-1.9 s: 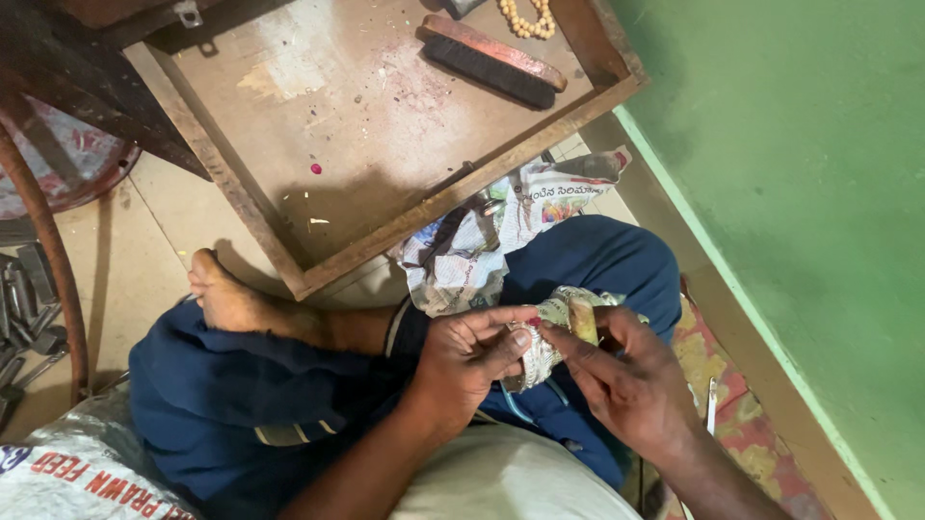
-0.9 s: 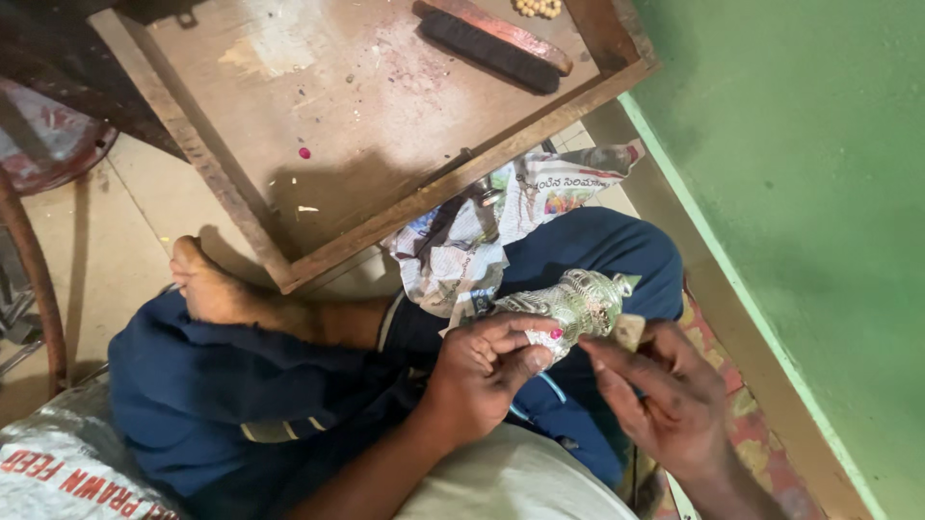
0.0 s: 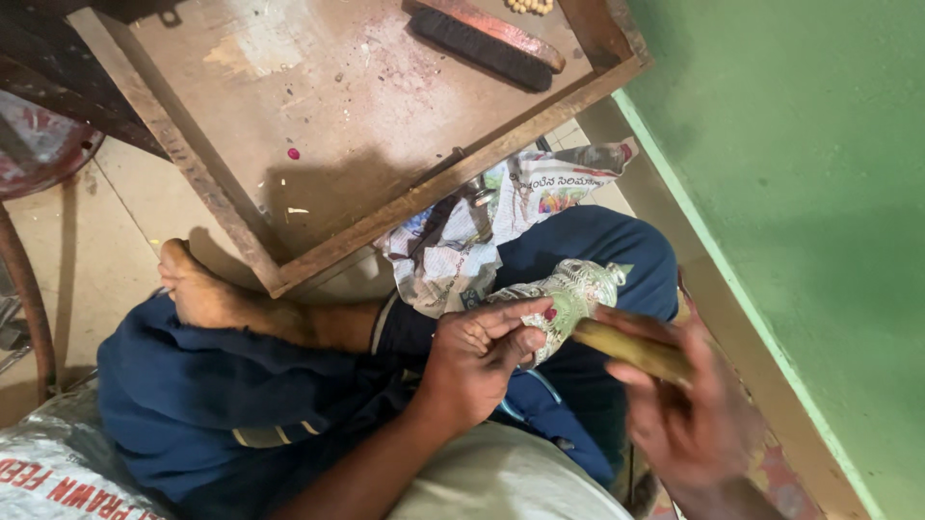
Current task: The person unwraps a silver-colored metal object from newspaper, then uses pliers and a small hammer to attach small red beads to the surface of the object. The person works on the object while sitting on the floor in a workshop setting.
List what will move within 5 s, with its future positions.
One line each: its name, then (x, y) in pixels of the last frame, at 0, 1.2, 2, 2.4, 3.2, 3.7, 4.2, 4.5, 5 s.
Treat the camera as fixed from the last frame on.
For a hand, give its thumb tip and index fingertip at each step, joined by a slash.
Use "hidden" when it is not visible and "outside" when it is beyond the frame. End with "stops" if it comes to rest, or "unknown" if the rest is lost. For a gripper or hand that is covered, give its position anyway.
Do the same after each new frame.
yellowish wooden stick: (633, 350) (671, 343) (574, 409) (574, 417) stops
left hand: (538, 336)/(551, 309) (539, 331)/(548, 300) (542, 347)/(552, 320) (549, 360)/(555, 322) (551, 356)/(554, 309) (540, 347)/(547, 301) (528, 343)/(541, 310) stops
right hand: (619, 368)/(654, 325) (660, 361)/(716, 306) (565, 427)/(575, 373) (579, 362)/(583, 334) (576, 351)/(567, 325) (654, 316)/(647, 299) (700, 313)/(692, 297) (661, 304)/(662, 289) (663, 303)/(666, 287)

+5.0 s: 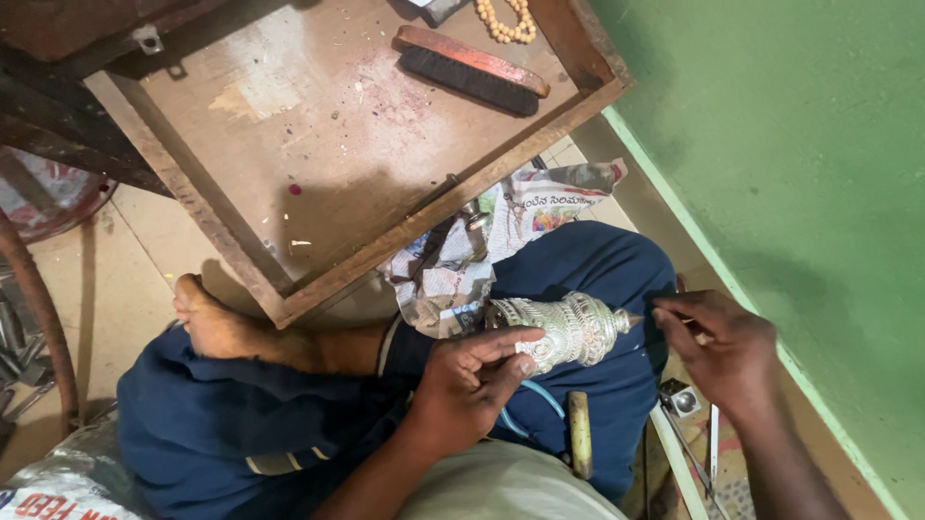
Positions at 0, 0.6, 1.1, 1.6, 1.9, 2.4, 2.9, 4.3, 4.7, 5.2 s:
ornate silver crown: (559, 331) (546, 323) stops
yellowish wooden stick: (580, 433) (580, 433) (580, 433) (580, 433) (580, 433) (580, 433) (580, 433) (590, 312) (595, 315) (565, 319)
small red bead: hidden (558, 335) (544, 339) (542, 345) (540, 348) (538, 334) (540, 327) (535, 306) stops
left hand: (527, 365)/(539, 336) (528, 355)/(540, 327) (532, 353)/(542, 321) (537, 359)/(535, 340) (538, 356)/(537, 339) (531, 348)/(538, 329) (531, 345)/(539, 325) (527, 313)/(536, 302) stops
right hand: (659, 316)/(661, 301) (565, 346)/(568, 305) (556, 348)/(564, 285) (557, 353)/(548, 292) (555, 353)/(545, 294) (560, 343)/(566, 269) (566, 335)/(564, 275) (593, 331)/(637, 285) (589, 330)/(631, 294) (574, 339)/(604, 314)

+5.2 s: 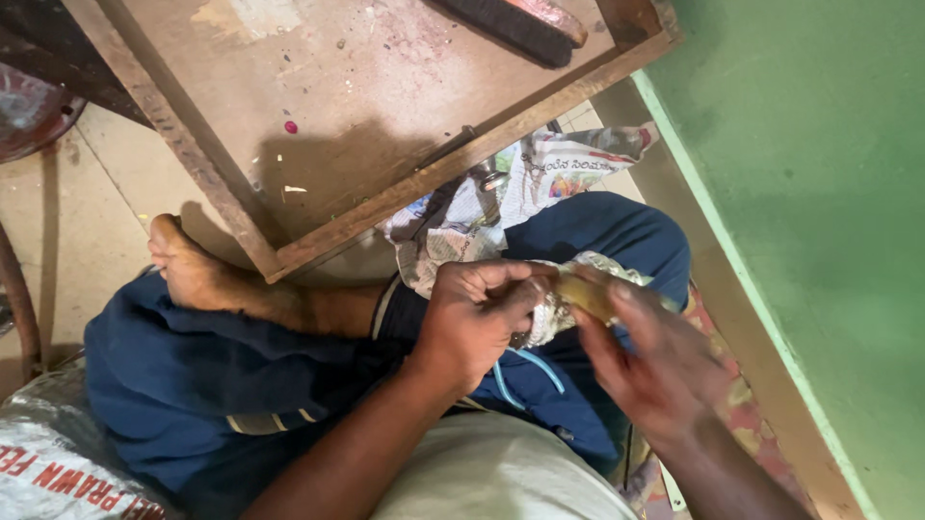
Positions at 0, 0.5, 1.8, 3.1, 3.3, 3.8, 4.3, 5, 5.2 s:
yellowish wooden stick: (588, 296) (673, 293) (606, 258) (639, 267) (645, 253) (634, 290) (618, 307) (642, 295) (657, 292)
small red bead: (553, 279) (553, 282) (557, 295) (558, 303) (559, 303) (560, 307) (562, 307) (560, 310) (565, 316)
left hand: (541, 286)/(553, 280) (542, 287)/(551, 280) (544, 310)/(556, 290) (544, 321)/(554, 303) (544, 323)/(554, 306) (542, 326)/(555, 308) (544, 323)/(551, 299) (544, 326)/(556, 302) (550, 325)/(559, 307)
right hand: (596, 318)/(641, 294) (660, 311)/(747, 270) (583, 315)/(573, 285) (616, 287)/(663, 200) (634, 275)/(680, 194) (632, 310)/(675, 246) (605, 322)/(652, 278) (653, 311)/(696, 254) (665, 313)/(713, 257)

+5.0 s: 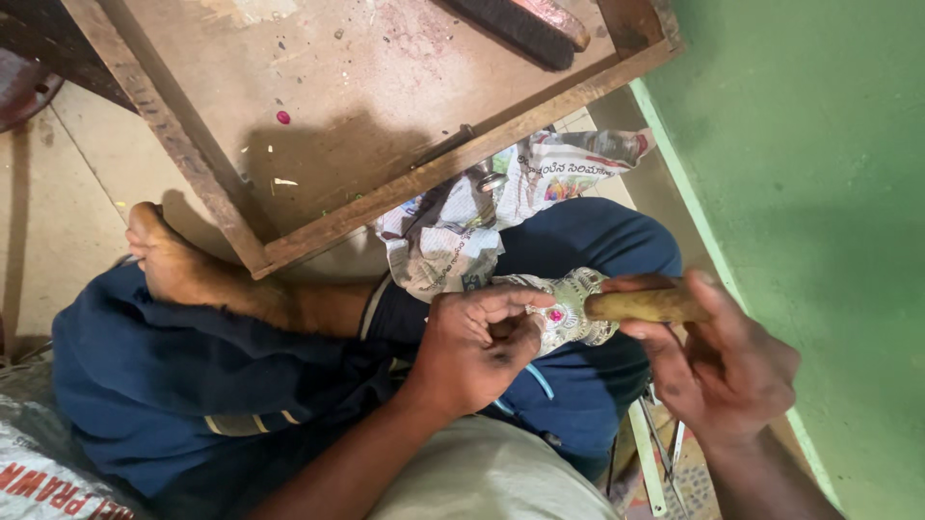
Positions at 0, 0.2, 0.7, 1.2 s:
yellowish wooden stick: (645, 305) (661, 302) (684, 301) (565, 431)
right hand: (651, 321)/(699, 265) (664, 323)/(716, 269) (674, 320)/(739, 260) (592, 424)/(561, 394)

